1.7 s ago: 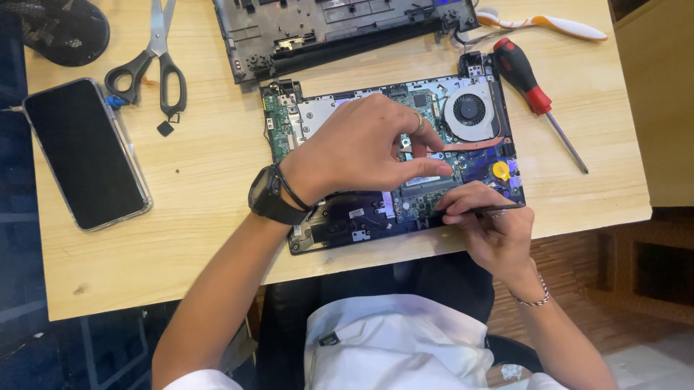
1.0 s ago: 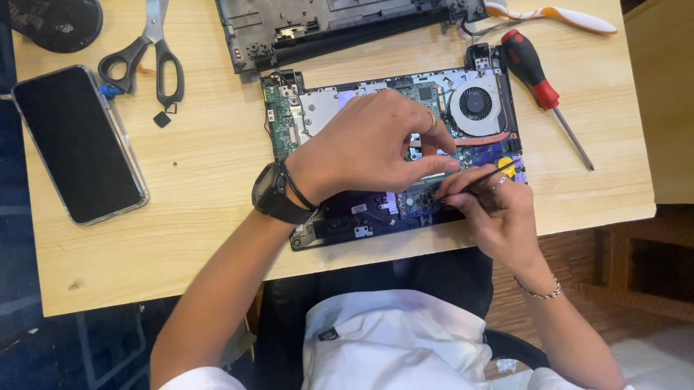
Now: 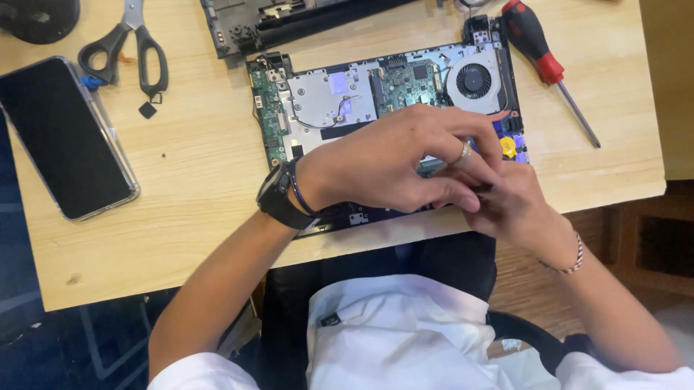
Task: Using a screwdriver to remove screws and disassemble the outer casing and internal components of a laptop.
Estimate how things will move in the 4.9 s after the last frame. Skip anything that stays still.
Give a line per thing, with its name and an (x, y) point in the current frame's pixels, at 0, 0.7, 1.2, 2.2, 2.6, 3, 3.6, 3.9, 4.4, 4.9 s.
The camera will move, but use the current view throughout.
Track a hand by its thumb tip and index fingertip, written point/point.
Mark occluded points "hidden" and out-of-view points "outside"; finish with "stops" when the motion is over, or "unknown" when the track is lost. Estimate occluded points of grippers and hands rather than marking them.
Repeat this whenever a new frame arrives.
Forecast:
red and black screwdriver: (550, 69) (550, 69) (550, 69) (550, 71) (647, 94) (560, 195) (543, 191) (520, 189) (502, 217) (479, 227)
black tweezers: (484, 192) (495, 192) (503, 191) (340, 40) (355, 31) (334, 57) stops
left hand: (480, 203)/(503, 191) (471, 190)/(465, 180) (495, 191)/(495, 178) outside outside outside (346, 9)/(341, 18) (441, 159)/(464, 123) (467, 214)/(450, 199) (462, 235)/(448, 205)
right hand: (461, 192)/(443, 197) (472, 199)/(457, 191) (473, 204)/(469, 209) (524, 80)/(550, 44) (612, 97)/(646, 72) (550, 198)/(591, 169) (538, 196)/(572, 170) (507, 201)/(541, 158) (504, 242)/(556, 155) (470, 229)/(522, 192)

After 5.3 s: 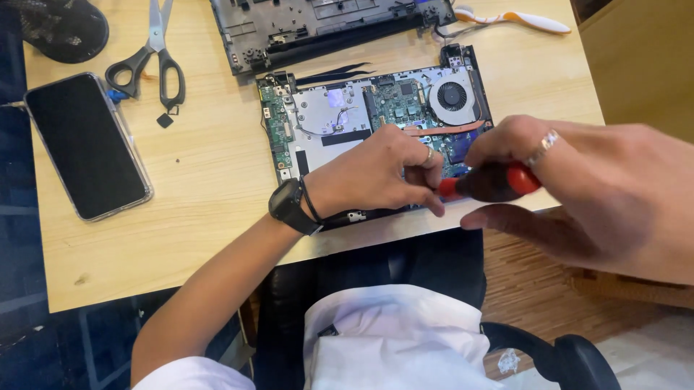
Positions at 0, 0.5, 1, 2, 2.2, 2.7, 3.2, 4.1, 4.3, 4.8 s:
red and black screwdriver: (453, 188) (463, 187) (456, 190) (462, 187) (461, 189) (461, 191) (465, 187) (470, 191) stops
left hand: (450, 213)/(430, 198) (447, 196)/(458, 197) (446, 209)/(458, 200) (454, 207)/(437, 194) (453, 206)/(463, 200) (451, 211)/(460, 207) (456, 205)/(439, 192) (445, 196)/(456, 194) (447, 202)/(440, 197) (444, 195)/(448, 200)
right hand: (475, 218)/(481, 168) (495, 202)/(503, 165) (486, 205)/(484, 184) (471, 224)/(498, 161) (500, 205)/(490, 185) (490, 209)/(483, 188) (491, 200)/(500, 169) (526, 205)/(498, 178) (489, 218)/(503, 168) (504, 205)/(495, 172)

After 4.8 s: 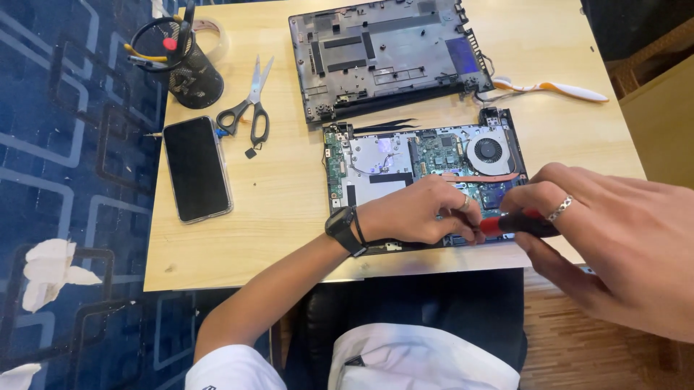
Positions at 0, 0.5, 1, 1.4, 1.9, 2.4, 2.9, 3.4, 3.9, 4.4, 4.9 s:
red and black screwdriver: (492, 226) (487, 229) (495, 220) (503, 221) (502, 222) (500, 221) (489, 221) (490, 220) (486, 220) (498, 221) (524, 202)
left hand: (472, 233)/(476, 237) (475, 241)/(483, 235) (477, 243)/(476, 227) (480, 230)/(484, 229) (478, 232)/(481, 230) (476, 231)/(480, 229) (462, 224)/(463, 228) (483, 245)/(460, 227) (478, 237)/(469, 232) (485, 240)/(470, 228) (425, 153)/(422, 151)
right hand: (520, 241)/(513, 211) (523, 245)/(509, 223) (504, 229)/(533, 207) (526, 222)/(533, 192) (523, 219)/(536, 197) (519, 217)/(536, 192) (498, 219)/(520, 196) (506, 232)/(529, 207) (513, 236)/(515, 205) (523, 225)/(526, 203) unknown

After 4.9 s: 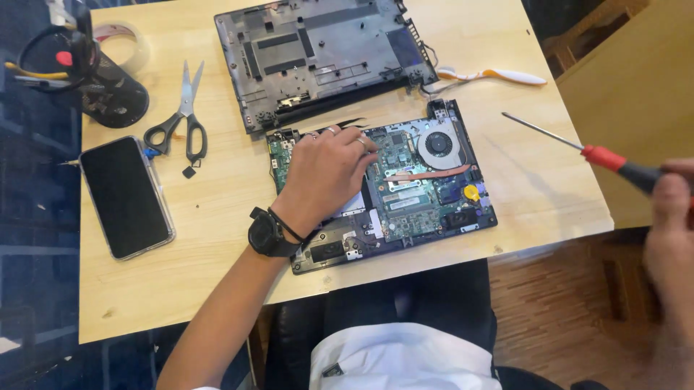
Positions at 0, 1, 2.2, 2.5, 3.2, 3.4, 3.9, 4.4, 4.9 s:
red and black screwdriver: (474, 198) (510, 163) stops
black tweezers: (339, 125) (366, 121) (431, 206) (431, 206) (432, 209) (435, 223) (440, 220) (443, 217) (447, 213)
left hand: (374, 155)/(371, 152) (350, 130)/(342, 122) (407, 172)/(407, 153) (409, 173)/(406, 161) (434, 227)/(437, 214) (433, 233)/(439, 220) (434, 236)/(428, 225) (432, 238)/(435, 223) (422, 238)/(419, 225)

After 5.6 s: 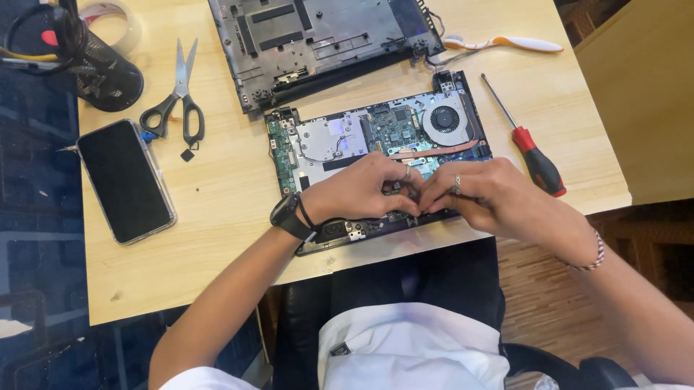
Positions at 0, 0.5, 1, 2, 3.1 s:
black tweezers: (461, 198) (455, 195) (450, 197) (459, 211) (434, 191)
left hand: (427, 219)/(427, 204) (427, 216)/(411, 209) (99, 32)/(107, 5) outside (427, 217)/(419, 209)
right hand: (428, 200)/(422, 208) (423, 198)/(420, 200) (432, 206)/(431, 204) (444, 219)/(435, 216) (429, 204)/(425, 195)

